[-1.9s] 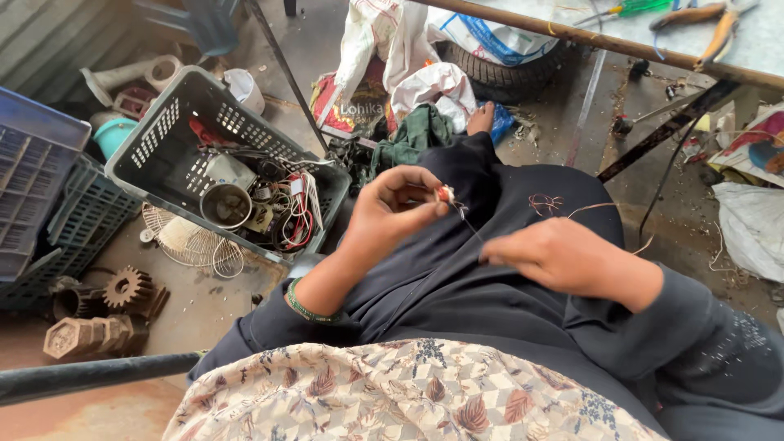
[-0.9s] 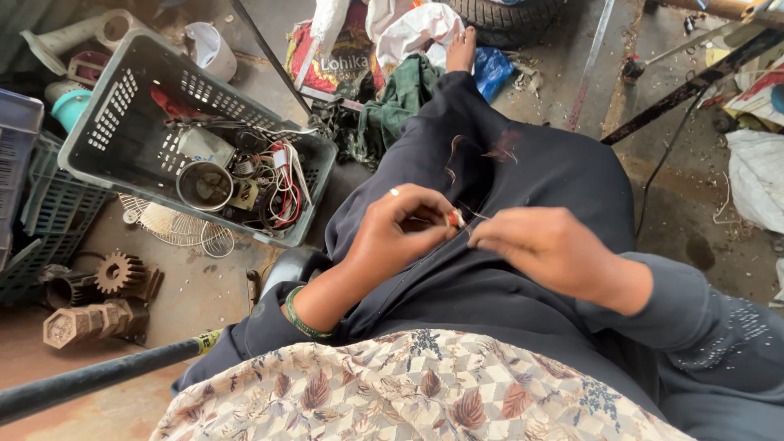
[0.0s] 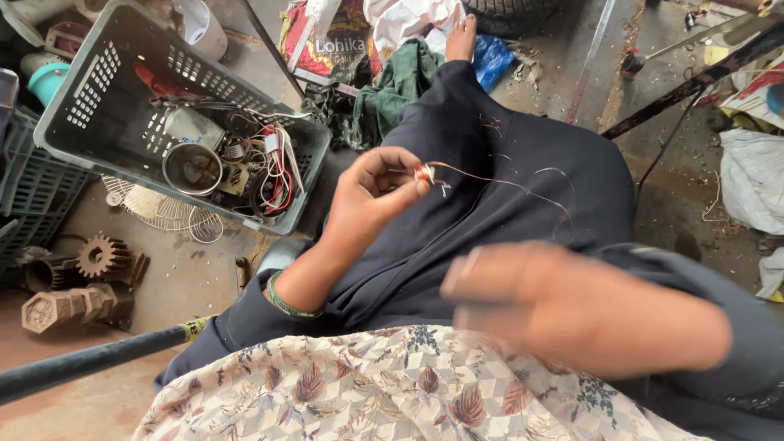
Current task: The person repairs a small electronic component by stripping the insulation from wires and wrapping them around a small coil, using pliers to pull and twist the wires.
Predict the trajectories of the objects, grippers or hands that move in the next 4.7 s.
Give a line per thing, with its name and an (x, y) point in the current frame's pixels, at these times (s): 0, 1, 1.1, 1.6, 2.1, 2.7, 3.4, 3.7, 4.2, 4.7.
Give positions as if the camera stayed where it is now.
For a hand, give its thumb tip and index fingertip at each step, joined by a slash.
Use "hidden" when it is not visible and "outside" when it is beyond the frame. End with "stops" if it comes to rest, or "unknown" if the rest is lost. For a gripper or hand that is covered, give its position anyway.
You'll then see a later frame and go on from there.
small red and white coil: (424, 175) (450, 216) (452, 222) (450, 228) (413, 186) (439, 240) (477, 235) (506, 185) (500, 142) (480, 136)
thin copper wire: (514, 186) (467, 236) (472, 245) (506, 246) (525, 243) (546, 266) (526, 181) (527, 198) (523, 208) (521, 193)
left hand: (422, 188)/(417, 168) (441, 230)/(444, 205) (447, 231)/(447, 206) (440, 229)/(441, 213) (406, 193)/(399, 171) (433, 234)/(428, 225) (463, 244)/(473, 222) (490, 194)/(488, 164) (485, 165)/(480, 131) (468, 151)/(459, 123)
right hand: (503, 342)/(461, 320) (479, 263)/(453, 252) (504, 277)/(485, 266) (576, 295)/(558, 288) (650, 305)/(609, 289) (682, 316)/(647, 290) (501, 241)/(488, 205) (514, 251)/(511, 227) (575, 283)/(552, 258) (629, 201)/(621, 146)

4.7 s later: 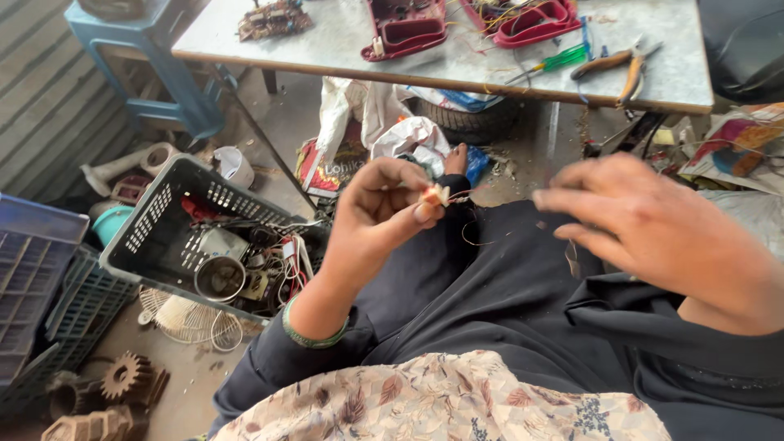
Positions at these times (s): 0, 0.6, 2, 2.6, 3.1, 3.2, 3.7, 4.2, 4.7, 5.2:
small red and white coil: (435, 196) (472, 213) (460, 233) (426, 210) (451, 223) (446, 221) (455, 228) (461, 225) (456, 201) (452, 209)
thin copper wire: (470, 233) (515, 275) (517, 260) (498, 217) (538, 203) (537, 201) (577, 188) (601, 188) (565, 191) (539, 203)
left hand: (428, 206)/(419, 188) (456, 214)/(440, 207) (459, 246)/(475, 223) (436, 214)/(426, 182) (449, 234)/(456, 210) (449, 232)/(456, 211) (441, 221)/(464, 195) (455, 237)/(462, 209) (444, 217)/(447, 200) (439, 221)/(443, 188)
right hand: (560, 235)/(545, 196) (495, 226)/(487, 210) (515, 235)/(490, 188) (542, 232)/(529, 212) (613, 180)/(609, 174) (619, 176)/(618, 169) (718, 147)/(695, 157) (738, 144)/(723, 145) (523, 277)/(519, 254) (507, 282)/(502, 247)

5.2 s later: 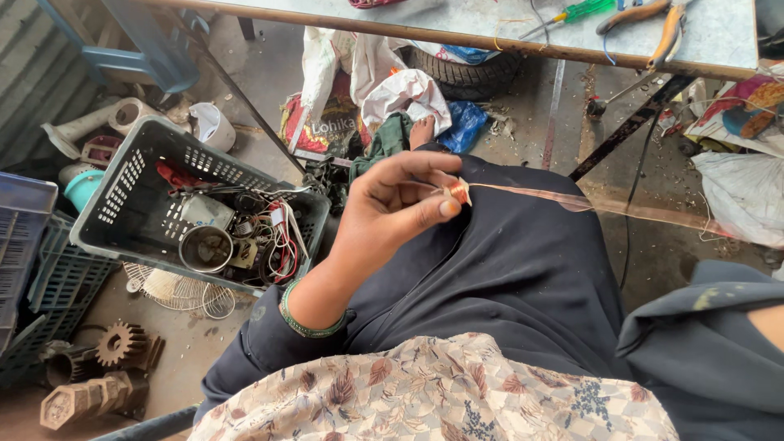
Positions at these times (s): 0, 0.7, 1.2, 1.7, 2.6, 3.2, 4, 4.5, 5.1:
small red and white coil: (457, 192) (473, 219) (460, 205) (451, 202) (427, 187) (426, 197) (415, 186) (433, 189) (466, 211)
thin copper wire: (576, 202) (500, 210) (491, 227) (529, 198) (469, 233) (453, 254) stops
orange-handled pliers: (662, 18) (662, 18) (662, 18) (662, 18) (662, 18) (636, 33) (665, 31) (517, 226) (474, 231)
left hand: (442, 206)/(446, 169) (467, 236)/(477, 201) (464, 232)/(462, 203) (438, 206)/(453, 184) (419, 195)/(432, 156) (422, 209)/(431, 179) (405, 198)/(406, 165) (413, 195)/(430, 175) (449, 217)/(457, 201)
right hand: (520, 278)/(515, 239) (520, 212)/(518, 201) (508, 236)/(514, 226) (558, 200)/(573, 186) (498, 277)/(495, 257) (613, 71)/(623, 71) (698, 51)/(714, 33) (540, 224)/(524, 190) (502, 238)/(486, 198)

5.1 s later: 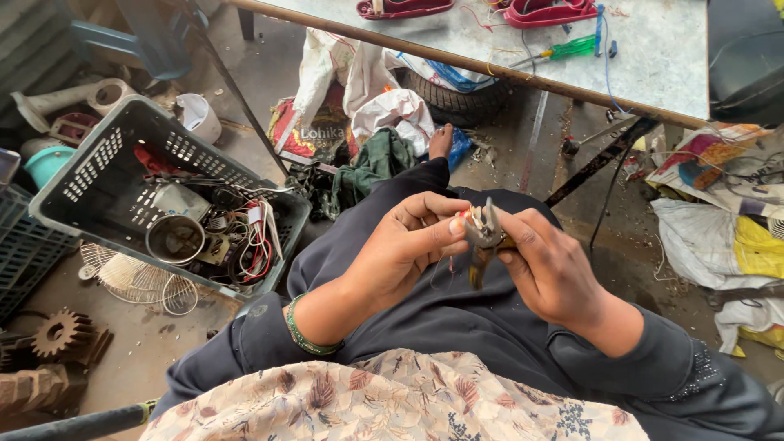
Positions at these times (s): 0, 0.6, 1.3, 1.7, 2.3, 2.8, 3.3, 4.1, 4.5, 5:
small red and white coil: (472, 219) (479, 241) (472, 250) (469, 251) (474, 255) (462, 245) (444, 205) (396, 217) (397, 222) (398, 227)
orange-handled pliers: (484, 236) (494, 254) (511, 253) (506, 260) (506, 253) (493, 243) (472, 210) (411, 218) (405, 216) (400, 223)
left hand: (455, 223)/(464, 209) (464, 249)/(470, 235) (473, 272)/(464, 247) (466, 266)/(453, 247) (468, 269)/(464, 246) (471, 269)/(452, 247) (453, 233)/(432, 205) (395, 228)/(385, 216) (403, 230)/(386, 220) (412, 241)/(398, 205)
right hand: (501, 250)/(492, 209) (467, 331)/(481, 240) (492, 269)/(508, 209) (488, 283)/(483, 268) (470, 279)/(500, 205) (486, 235)/(490, 190) (458, 200)/(479, 180) (396, 236)/(395, 197) (403, 242)/(400, 189) (401, 234)/(411, 229)

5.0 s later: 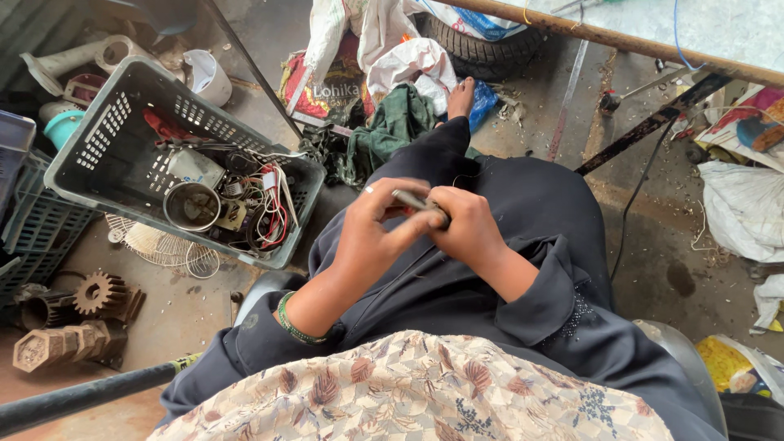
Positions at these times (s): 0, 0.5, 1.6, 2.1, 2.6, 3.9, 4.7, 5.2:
small red and white coil: (419, 207) hidden (424, 208) (416, 212) (422, 192) (432, 199) (402, 171) (409, 179)
orange-handled pliers: (423, 205) (435, 206) (441, 205) (421, 205) (438, 194) (479, 190) (429, 196) (425, 194)
left hand: (435, 223)/(419, 183) (433, 213)/(428, 187) (451, 227)/(436, 182) (449, 217)/(446, 195) (432, 202)/(420, 185) (424, 202)/(435, 192) (385, 168)/(400, 168) (394, 175)/(405, 175)
right hand: (421, 212)/(432, 207) (422, 207)/(445, 197) (437, 215)/(448, 199) (417, 227)/(415, 220) (426, 204)/(430, 198) (444, 199)/(442, 192) (441, 218)/(444, 182) (443, 209)/(439, 188)

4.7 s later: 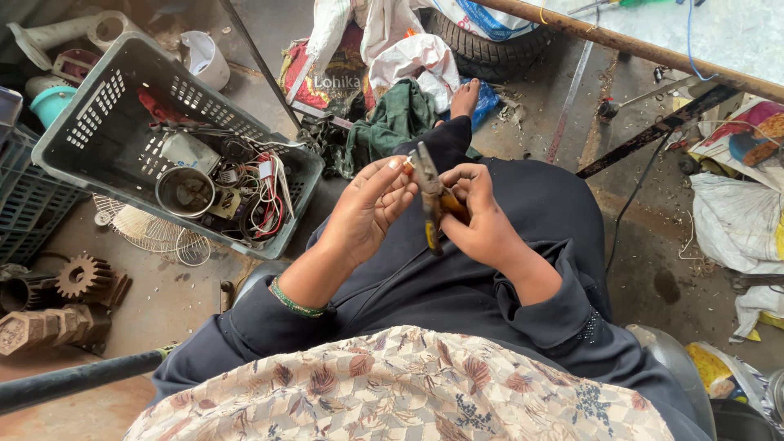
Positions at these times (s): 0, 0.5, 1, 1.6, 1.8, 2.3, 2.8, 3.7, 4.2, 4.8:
small red and white coil: (408, 165) (414, 173) (417, 168) (406, 185) (408, 185) (410, 180) (412, 176) (415, 185) (418, 184) (381, 159)
orange-handled pliers: (432, 192) (430, 190) (429, 173) (428, 187) (431, 181) (438, 192) (435, 186) (432, 186) (437, 197) (574, 92)
left hand: (392, 161)/(405, 162) (399, 168)/(411, 170) (406, 181)/(407, 169) (408, 190)/(402, 179) (411, 192)/(402, 180) (410, 186)/(407, 174) (410, 184)/(409, 167) (415, 190)/(411, 181) (416, 191)/(415, 171) (373, 170)/(368, 145)
right hand: (443, 215)/(448, 179) (446, 205)/(444, 184) (452, 189)/(442, 165) (431, 213)/(432, 162) (433, 207)/(433, 161) (426, 205)/(436, 177) (425, 213)/(421, 203) (422, 206)/(440, 152) (425, 215)/(427, 191) (549, 134)/(591, 93)

